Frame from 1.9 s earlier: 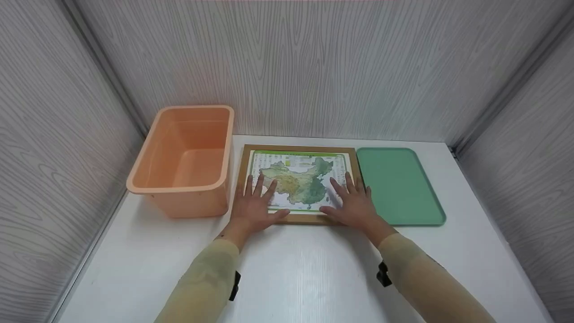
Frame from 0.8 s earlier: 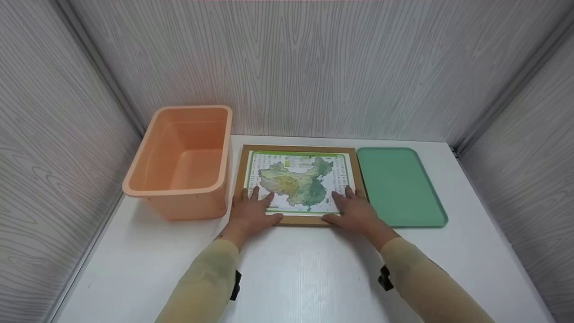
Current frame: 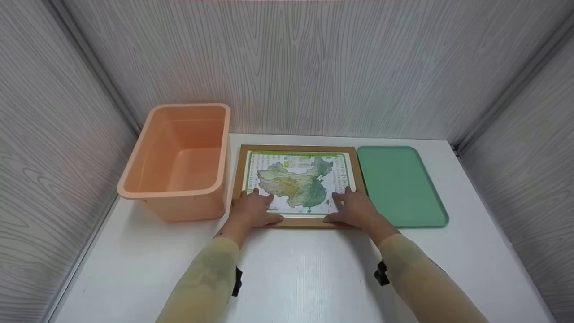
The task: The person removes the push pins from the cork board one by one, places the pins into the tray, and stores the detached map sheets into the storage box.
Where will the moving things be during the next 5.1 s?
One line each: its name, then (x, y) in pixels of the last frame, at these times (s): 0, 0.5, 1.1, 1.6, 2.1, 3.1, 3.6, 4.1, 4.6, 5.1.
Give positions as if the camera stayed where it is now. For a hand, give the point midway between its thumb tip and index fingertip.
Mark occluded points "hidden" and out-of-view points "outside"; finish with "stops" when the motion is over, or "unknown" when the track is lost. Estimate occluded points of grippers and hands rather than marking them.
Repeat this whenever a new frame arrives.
left hand: (275, 201) (274, 204) (274, 202) (274, 198) (274, 197) (273, 207) (274, 207) (273, 207) (275, 198) (286, 179)

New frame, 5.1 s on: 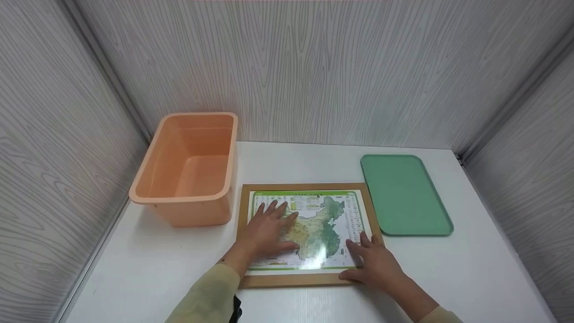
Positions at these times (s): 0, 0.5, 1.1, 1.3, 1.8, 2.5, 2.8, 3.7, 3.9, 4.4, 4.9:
right hand: (339, 254) (339, 254) (339, 253) (339, 253) (340, 219) (327, 189) (320, 188) (315, 191) stops

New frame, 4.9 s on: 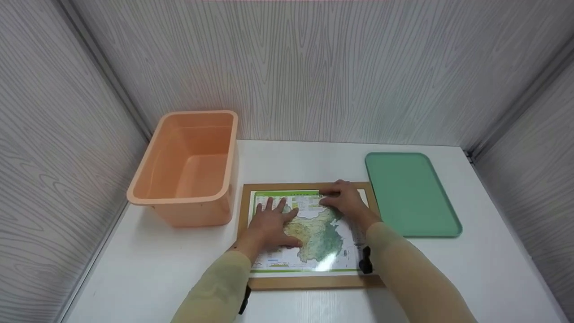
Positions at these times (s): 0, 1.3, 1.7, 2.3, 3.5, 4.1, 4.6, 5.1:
small metal push pin: (321, 196) (321, 196) (320, 196) (321, 196) (321, 196) (324, 195) (326, 193) (335, 188)
right hand: (315, 192) (315, 191) (315, 190) (316, 191) (318, 191) (320, 189) (323, 187) (330, 183)

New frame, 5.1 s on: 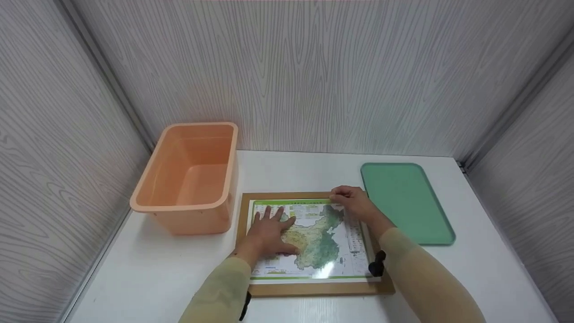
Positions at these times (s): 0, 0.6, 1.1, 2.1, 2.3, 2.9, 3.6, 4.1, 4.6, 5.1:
small metal push pin: (331, 196) (348, 189) (373, 188) (398, 196) (398, 197) (394, 203) stops
right hand: (327, 192) (344, 187) (369, 184) (394, 190) (393, 190) (389, 182) (362, 187) (349, 194) (345, 198) (343, 196)

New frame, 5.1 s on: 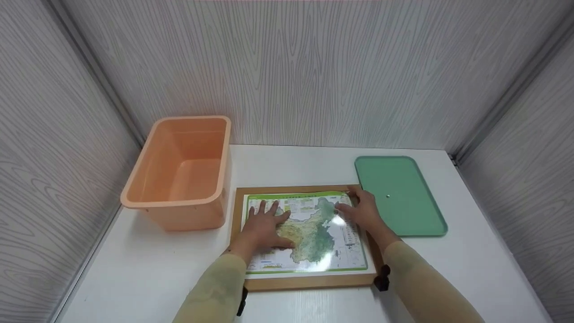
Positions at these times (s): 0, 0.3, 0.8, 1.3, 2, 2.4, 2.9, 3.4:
right hand: (338, 190) (335, 189) (336, 185) (345, 187) (346, 196) (346, 203) (346, 207) (346, 208)

